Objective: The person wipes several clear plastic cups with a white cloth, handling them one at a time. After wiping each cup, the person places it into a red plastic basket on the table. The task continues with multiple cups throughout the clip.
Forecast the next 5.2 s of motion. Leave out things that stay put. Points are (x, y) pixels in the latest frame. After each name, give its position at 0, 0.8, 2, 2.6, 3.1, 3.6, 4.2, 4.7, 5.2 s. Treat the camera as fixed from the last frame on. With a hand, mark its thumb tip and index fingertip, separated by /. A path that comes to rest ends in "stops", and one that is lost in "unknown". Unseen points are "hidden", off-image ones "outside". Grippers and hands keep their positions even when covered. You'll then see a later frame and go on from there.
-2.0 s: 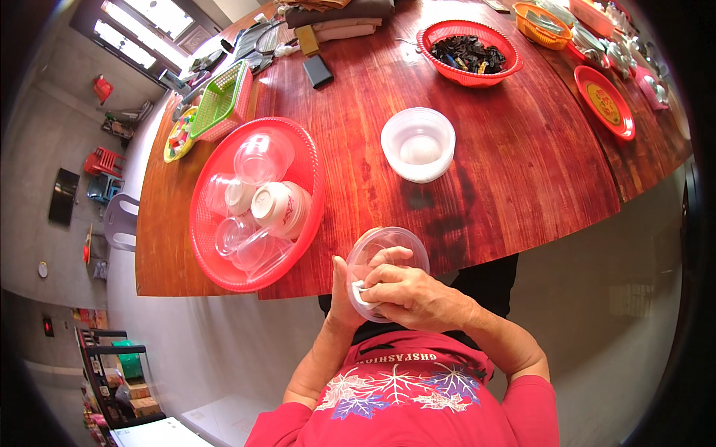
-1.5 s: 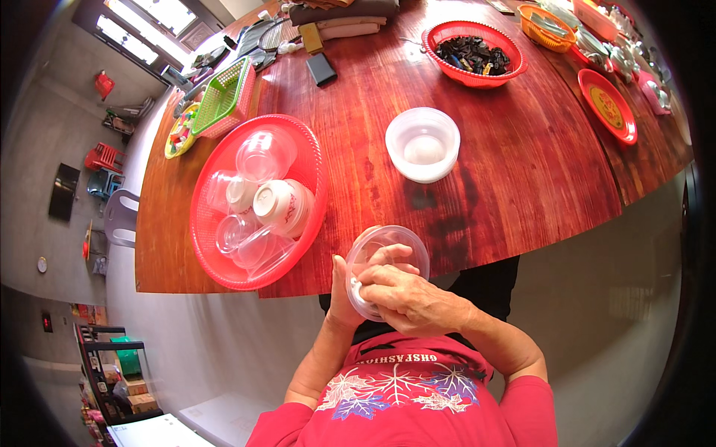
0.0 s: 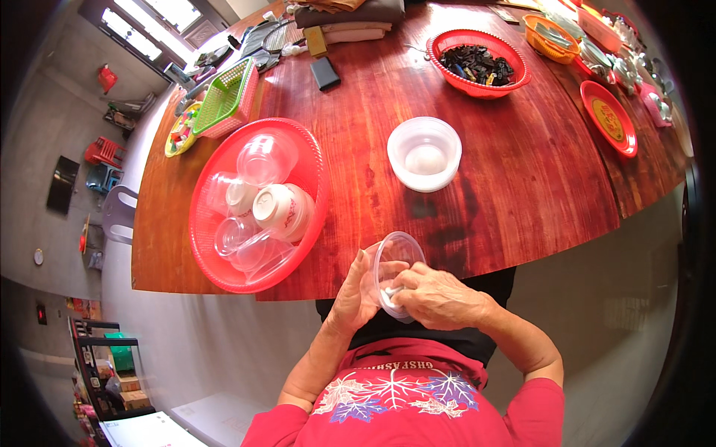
clear plastic cup: (397, 274) (389, 260) (232, 185) (217, 187) stops
clear plastic cup: (424, 151) (424, 151) (424, 151) (424, 151) (419, 150) (409, 143) (391, 232) (394, 245) (394, 253)
white cloth: (390, 296) (412, 292) (431, 270) (455, 213) (445, 215) (445, 214) (454, 210) (397, 222) (388, 252)
left hand: (356, 250)/(391, 244) (391, 291)/(359, 221) (235, 178)/(219, 168) (361, 167)/(352, 139) (431, 184)/(425, 179) (424, 166)/(418, 164) (389, 245)/(393, 231) (398, 271)/(402, 243) (398, 284)/(403, 255)
right hand: (406, 306)/(396, 298) (417, 287)/(404, 285) (437, 268)/(427, 264) (461, 226)/(463, 208) (452, 228)/(455, 210) (453, 226)/(455, 209) (458, 222)/(459, 205) (407, 233)/(400, 217) (402, 272)/(392, 250)

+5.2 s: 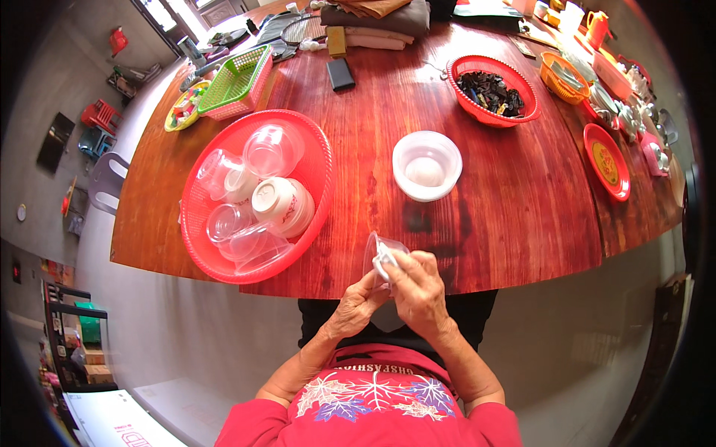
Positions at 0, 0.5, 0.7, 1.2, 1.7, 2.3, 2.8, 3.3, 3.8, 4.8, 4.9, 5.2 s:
clear plastic cup: (387, 261) (381, 259) (382, 260) (386, 265) (387, 261) (389, 264) (398, 266) (382, 257) (384, 263) (402, 292) stops
white cloth: (384, 260) (375, 265) (379, 267) (385, 272) (381, 256) (379, 257) (397, 230) (393, 254) (396, 261) (405, 267) (406, 268) (391, 287)
left hand: (388, 293)/(395, 265) (382, 280)/(384, 251) (380, 281)/(382, 249) (382, 287)/(388, 260) (383, 293)/(384, 258) (388, 291)/(386, 253) (390, 297)/(396, 259) (380, 284)/(376, 245) (378, 288)/(378, 250) (388, 311)/(401, 284) (389, 312)/(403, 287) (409, 306)/(416, 291)
right hand: (395, 281)/(388, 259) (384, 291)/(377, 267) (388, 293)/(383, 269) (396, 293)/(392, 272) (388, 278)/(382, 255) (388, 278)/(382, 254) (406, 241)/(399, 229) (401, 271)/(400, 250) (402, 282)/(401, 264) (415, 275)/(402, 260) (417, 276)/(403, 262) (402, 292)/(393, 281)

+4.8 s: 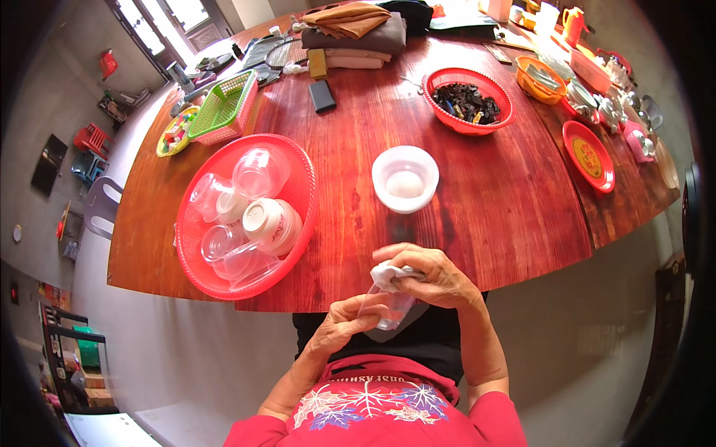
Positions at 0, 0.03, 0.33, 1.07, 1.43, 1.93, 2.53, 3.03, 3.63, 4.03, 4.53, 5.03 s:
clear plastic cup: (388, 299) (388, 301) (387, 304) (376, 275) (374, 280) (379, 277) (383, 291) (371, 274) (369, 278) (356, 278) (359, 280) (369, 277)
white cloth: (389, 275) (390, 277) (376, 295) (356, 298) (372, 259) (376, 264) (379, 259) (353, 296) (352, 301) (379, 264) (377, 255) (356, 291)
left hand: (377, 319)/(387, 293) (377, 320)/(389, 295) (396, 313)/(402, 298) (386, 310)/(385, 272) (383, 304)/(381, 264) (357, 283)/(375, 265) (376, 319)/(377, 310) (363, 303)/(357, 292) (340, 289)/(339, 277) (328, 281)/(327, 274) (333, 283)/(335, 274) (338, 281)/(342, 274)
right hand: (400, 283)/(385, 269) (402, 283)/(386, 270) (387, 299)/(378, 289) (369, 309)/(359, 296) (380, 271)/(377, 252) (388, 275)/(383, 257) (392, 260)/(383, 245) (369, 305)/(362, 287) (364, 311)/(361, 296) (391, 287)/(393, 260) (387, 278)/(383, 251) (370, 314)/(359, 293)

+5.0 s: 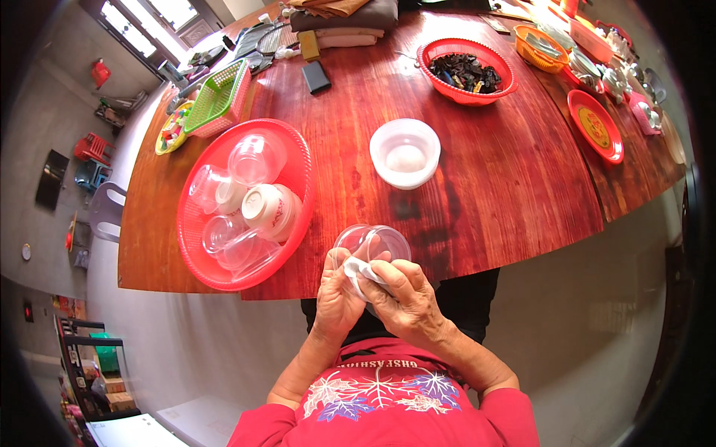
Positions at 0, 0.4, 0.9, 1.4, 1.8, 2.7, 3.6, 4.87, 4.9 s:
clear plastic cup: (373, 258) (377, 263) (383, 268) (385, 275) (381, 262) (371, 263) (370, 264) (380, 264) (379, 265)
white cloth: (359, 274) (389, 227) (420, 226) (380, 236) (364, 267) (387, 243) (378, 264) (368, 246) (366, 250)
left hand: (341, 264)/(344, 257) (370, 275)/(366, 270) (377, 282)/(373, 281) (386, 303)/(380, 301) (378, 298)/(377, 263) (369, 281)/(359, 283) (378, 294)/(374, 268) (394, 300)/(392, 269) (394, 301)/(391, 265)
right hand: (376, 297)/(362, 276) (388, 240)/(384, 223) (410, 242)/(413, 219) (389, 248)/(383, 235) (375, 290)/(364, 274) (390, 259)/(391, 239) (392, 268)/(385, 249) (380, 247)/(373, 235) (379, 250)/(372, 238)

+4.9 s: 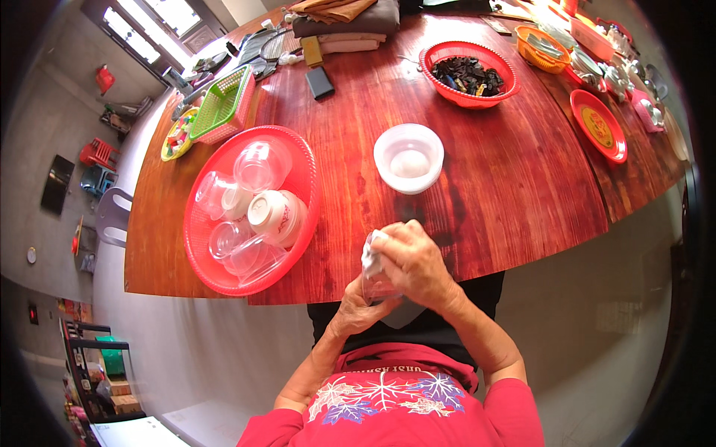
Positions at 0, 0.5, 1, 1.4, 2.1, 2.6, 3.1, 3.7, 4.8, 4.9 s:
clear plastic cup: (385, 269) (391, 271) (374, 265) (372, 264) (381, 266) (393, 281) (374, 267) (368, 261) (391, 273) (392, 275)
white cloth: (371, 255) (380, 245) (359, 281) (372, 250) (373, 261) (382, 240) (379, 246) (360, 275) (423, 245) (416, 241)
left hand: (399, 305)/(396, 270) (398, 301)/(396, 293) (389, 288)/(385, 259) (385, 289)/(378, 261) (387, 295)/(390, 284) (398, 323)/(396, 318) (387, 302)/(386, 295) (355, 277)/(356, 274) (384, 298)/(376, 252) (391, 303)/(378, 258)
right hand: (385, 255)/(377, 243) (383, 237)/(381, 230) (374, 285)/(366, 272) (388, 255)/(383, 242) (379, 275)/(381, 263) (389, 242)/(383, 239) (382, 261)/(382, 246) (370, 288)/(362, 273) (419, 248)/(413, 230) (413, 246)/(411, 233)

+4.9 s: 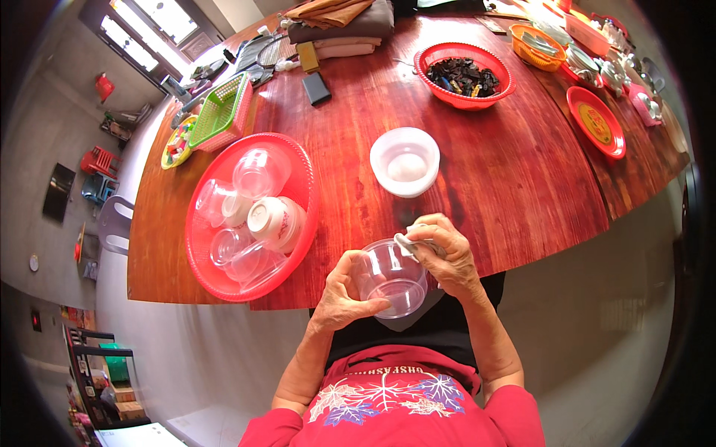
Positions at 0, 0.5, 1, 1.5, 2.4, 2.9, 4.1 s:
clear plastic cup: (390, 278) (387, 279) (379, 264) (379, 264) (366, 248) (378, 263) (353, 258)
white cloth: (413, 245) (370, 265) (397, 248) (412, 249) (389, 263) (389, 228) (375, 281)
left hand: (390, 306)/(376, 262) (396, 305)/(376, 265) (391, 292)/(362, 258) (387, 292)/(356, 262) (344, 264)/(342, 250) (361, 277)/(366, 248) (351, 304)/(316, 233)
right hand: (410, 249)/(408, 236) (380, 254)/(377, 245) (403, 255)/(401, 241) (412, 245)/(405, 236) (386, 277)/(395, 244) (403, 237)/(398, 215) (378, 297)/(370, 279)

